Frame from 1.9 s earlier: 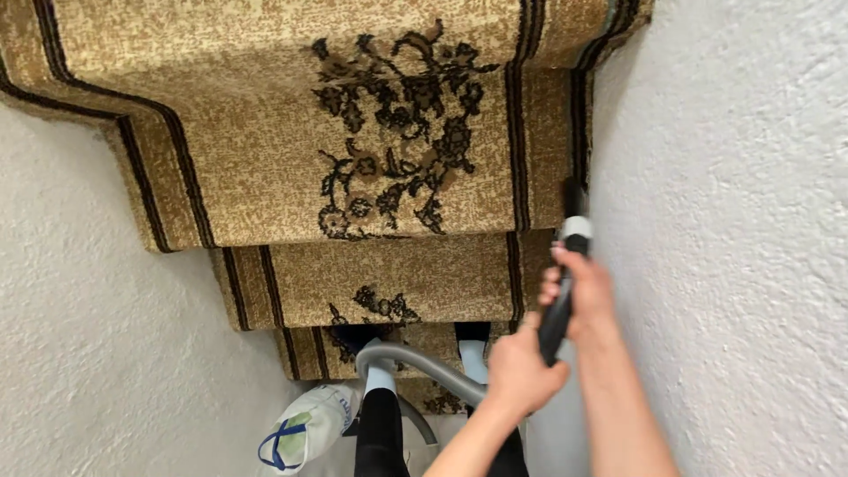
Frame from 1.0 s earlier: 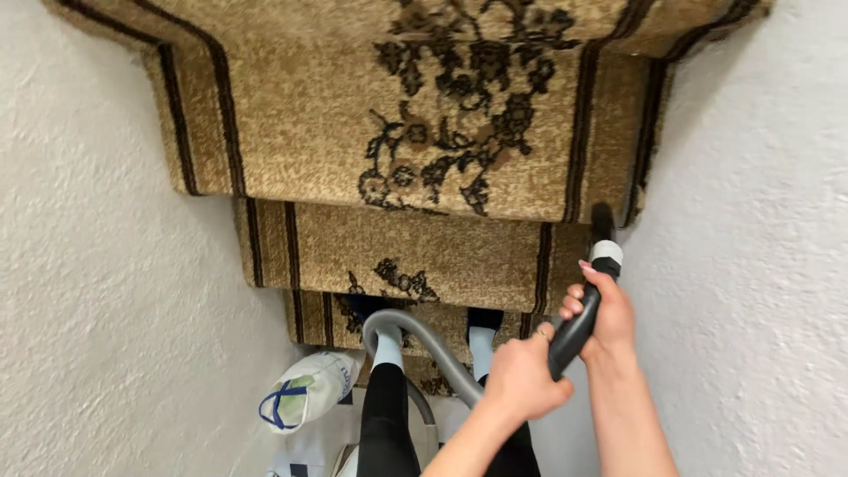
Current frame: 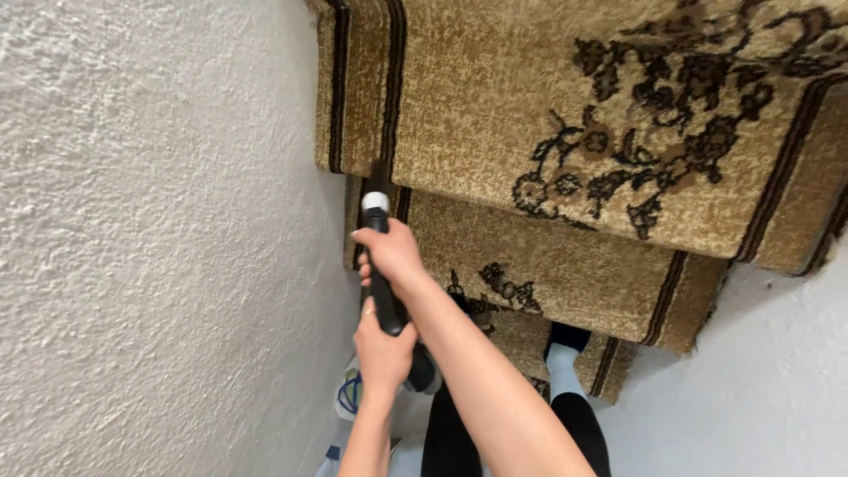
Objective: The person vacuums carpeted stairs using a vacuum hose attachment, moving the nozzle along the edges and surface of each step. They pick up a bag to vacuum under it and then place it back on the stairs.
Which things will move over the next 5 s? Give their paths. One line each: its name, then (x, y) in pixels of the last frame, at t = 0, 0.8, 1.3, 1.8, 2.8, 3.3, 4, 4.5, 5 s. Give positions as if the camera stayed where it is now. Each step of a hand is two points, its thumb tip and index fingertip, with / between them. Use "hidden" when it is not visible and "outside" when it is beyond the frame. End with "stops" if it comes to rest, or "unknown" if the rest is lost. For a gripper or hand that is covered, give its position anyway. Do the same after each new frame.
vacuum hose with black handle and crevice nozzle: (378, 225) (795, 248) (586, 174) (429, 186) (717, 241) (469, 226) outside outside outside
left hand: (414, 319)/(394, 305) (765, 366)/(731, 318) (570, 287)/(554, 258) (477, 273)/(456, 265) (675, 339)/(655, 300) (469, 331)/(453, 319) outside outside outside
right hand: (355, 234)/(365, 234) (767, 238)/(761, 246) (554, 170)/(565, 180) (408, 198)/(417, 198) (687, 230)/(688, 242) (446, 228)/(451, 229) outside outside outside

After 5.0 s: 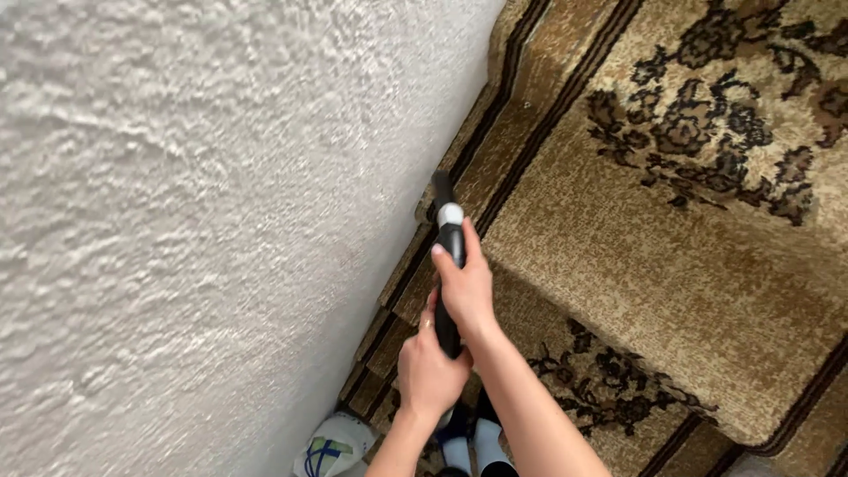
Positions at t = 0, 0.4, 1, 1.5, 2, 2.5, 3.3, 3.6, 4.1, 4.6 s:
vacuum hose with black handle and crevice nozzle: (450, 244) (495, 138) (572, 165) (708, 292) outside outside outside outside (823, 384) (662, 247)
left hand: (461, 350)/(435, 300) (501, 224)/(472, 196) (593, 261)/(568, 267) (728, 396)/(667, 367) outside/(800, 468) outside outside outside/(826, 470) (761, 457)/(739, 403) (607, 327)/(598, 288)
right hand: (430, 250)/(460, 221) (482, 145)/(513, 122) (557, 177)/(586, 146) (687, 299)/(719, 272) (817, 413)/outside outside outside (829, 424)/outside (777, 375)/(824, 378) (631, 252)/(676, 248)

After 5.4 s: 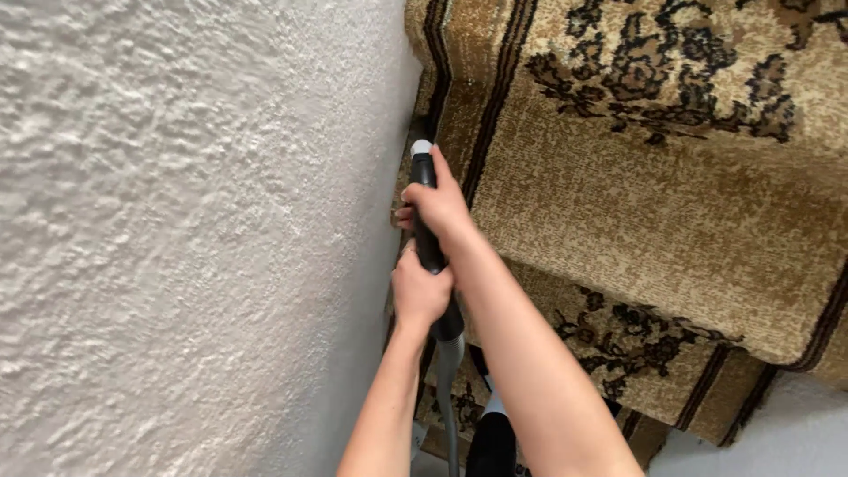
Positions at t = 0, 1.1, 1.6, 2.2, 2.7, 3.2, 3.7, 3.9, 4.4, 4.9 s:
vacuum hose with black handle and crevice nozzle: (423, 174) (807, 304) (632, 193) (419, 171) (444, 237) (655, 277) (802, 331) (723, 282) (509, 217) (694, 274)
left hand: (450, 258)/(435, 252) (781, 403)/(750, 356) (589, 288)/(578, 241) (437, 255)/(410, 227) (479, 322)/(438, 300) (683, 378)/(642, 343) (773, 422)/(747, 375) (701, 381)/(675, 337) (523, 312)/(508, 301) (719, 379)/(659, 338)
right hand: (403, 197)/(431, 153) (768, 299)/(807, 290) (602, 196)/(647, 182) (406, 189)/(434, 148) (436, 260)/(452, 216) (630, 289)/(651, 256) (754, 321)/(794, 310) (681, 280)/(717, 263) (492, 233)/(517, 199) (672, 288)/(694, 255)

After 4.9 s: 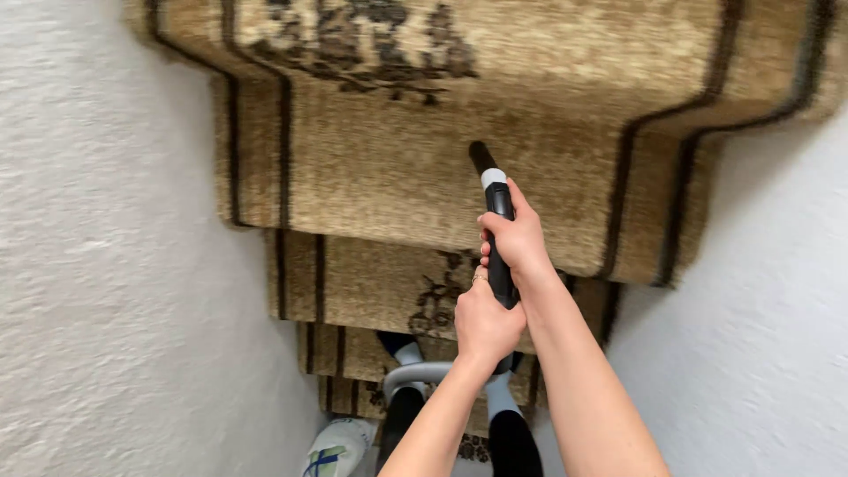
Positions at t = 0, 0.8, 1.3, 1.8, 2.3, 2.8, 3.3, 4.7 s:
vacuum hose with black handle and crevice nozzle: (498, 203) (651, 258) (409, 227) (232, 275) (348, 274) (567, 285) (615, 289) (462, 300)
left hand: (525, 296)/(488, 272) (628, 359)/(606, 311) (411, 319)/(397, 282) (280, 351)/(274, 342) (387, 358)/(374, 334) (593, 384)/(557, 339) (597, 386)/(586, 334) (486, 411)/(461, 365)
right hand: (481, 221)/(508, 184) (621, 262)/(660, 246) (390, 243)/(426, 209) (209, 304)/(236, 248) (336, 297)/(358, 242) (547, 302)/(577, 257) (585, 297)/(626, 265) (434, 322)/(477, 270)

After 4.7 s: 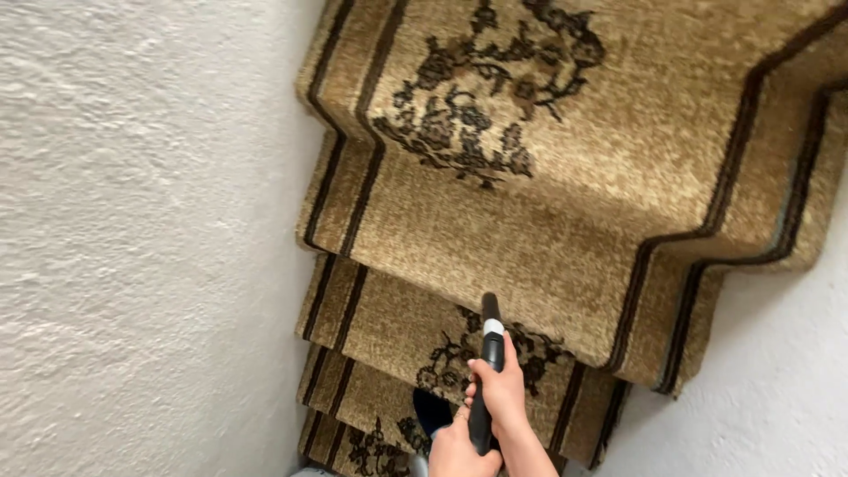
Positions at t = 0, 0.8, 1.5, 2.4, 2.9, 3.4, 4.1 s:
vacuum hose with black handle and crevice nozzle: (493, 352) (402, 109) outside (351, 56) (380, 25) (465, 10) (740, 99)
left hand: (494, 446)/(476, 408) (423, 207)/(407, 203) (405, 72)/(395, 75) (370, 130)/(356, 133) (389, 96)/(387, 101) (482, 92)/(471, 99) (759, 179)/(715, 199)
right hand: (472, 362)/(509, 333) (372, 126)/(419, 86) (369, 11)/outside (323, 62)/(364, 40) (355, 38)/(393, 7) (446, 29)/(475, 1) (710, 113)/(741, 91)

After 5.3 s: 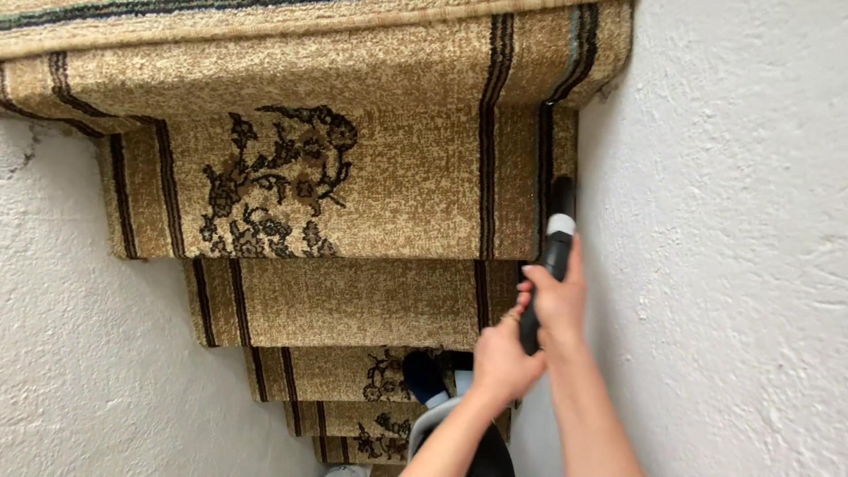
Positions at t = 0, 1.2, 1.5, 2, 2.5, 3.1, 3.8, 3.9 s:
vacuum hose with black handle and crevice nozzle: (555, 256) (538, 225) (519, 291) (540, 176) (528, 185) (524, 233) (458, 238) (387, 261)
left hand: (543, 343)/(525, 297) (538, 317)/(525, 307) (519, 387)/(506, 371) (535, 266)/(514, 242) (519, 275)/(504, 253) (517, 321)/(497, 289) (474, 324)/(458, 293) (429, 339)/(414, 330)
right hand: (527, 269)/(576, 235) (522, 238)/(561, 211) (497, 304)/(541, 276) (518, 189)/(556, 159) (505, 193)/(543, 168) (500, 238)/(540, 216) (439, 246)/(471, 213) (368, 275)/(390, 234)

